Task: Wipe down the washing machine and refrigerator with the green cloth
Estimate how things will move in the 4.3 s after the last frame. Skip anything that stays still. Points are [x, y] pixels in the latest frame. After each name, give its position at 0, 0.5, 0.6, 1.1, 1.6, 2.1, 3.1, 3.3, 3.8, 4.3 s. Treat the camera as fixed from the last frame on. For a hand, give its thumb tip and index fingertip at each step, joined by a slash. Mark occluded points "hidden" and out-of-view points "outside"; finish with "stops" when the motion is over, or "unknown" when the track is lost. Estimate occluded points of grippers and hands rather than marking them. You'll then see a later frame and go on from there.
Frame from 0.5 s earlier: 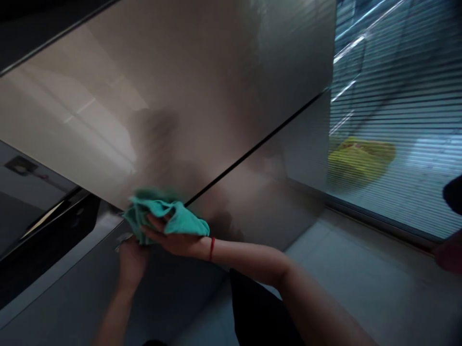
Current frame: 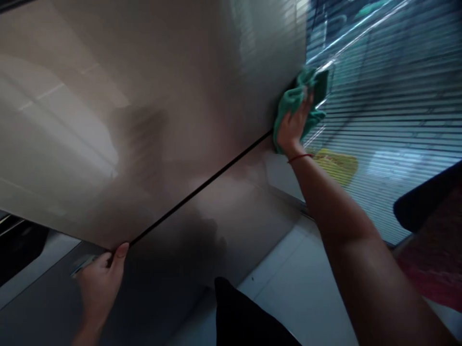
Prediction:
green cloth: [300, 106] [181, 194] [153, 216] [305, 73] [130, 210] [69, 74] [11, 180] [112, 121] [282, 77] [132, 209]
left hand: [126, 245]/[114, 270] [131, 237]/[123, 255] [127, 239]/[126, 248] [127, 244]/[125, 261] [130, 244]/[132, 253] [135, 241]/[135, 252] [131, 242]/[123, 259] [129, 245]/[123, 260] [129, 244]/[121, 264] [127, 246]/[131, 255]
right hand: [284, 112]/[296, 93] [170, 211]/[160, 196] [161, 228]/[140, 229] [292, 77]/[305, 57] [134, 224]/[113, 222] [92, 128]/[27, 84] [36, 199]/outside [122, 167]/[80, 142] [266, 79]/[272, 55] [142, 220]/[116, 230]

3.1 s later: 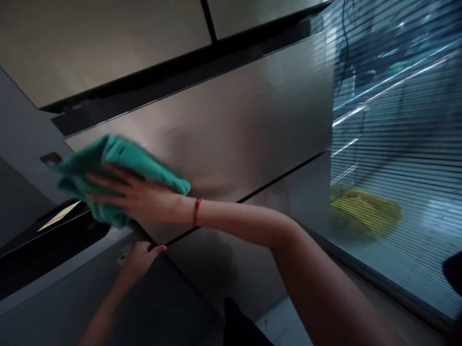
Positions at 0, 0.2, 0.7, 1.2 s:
green cloth: [112, 178] [176, 145] [312, 123] [169, 214]
right hand: [122, 193]/[91, 190] [173, 179]/[153, 158] [297, 123]/[303, 105] [175, 225]/[154, 229]

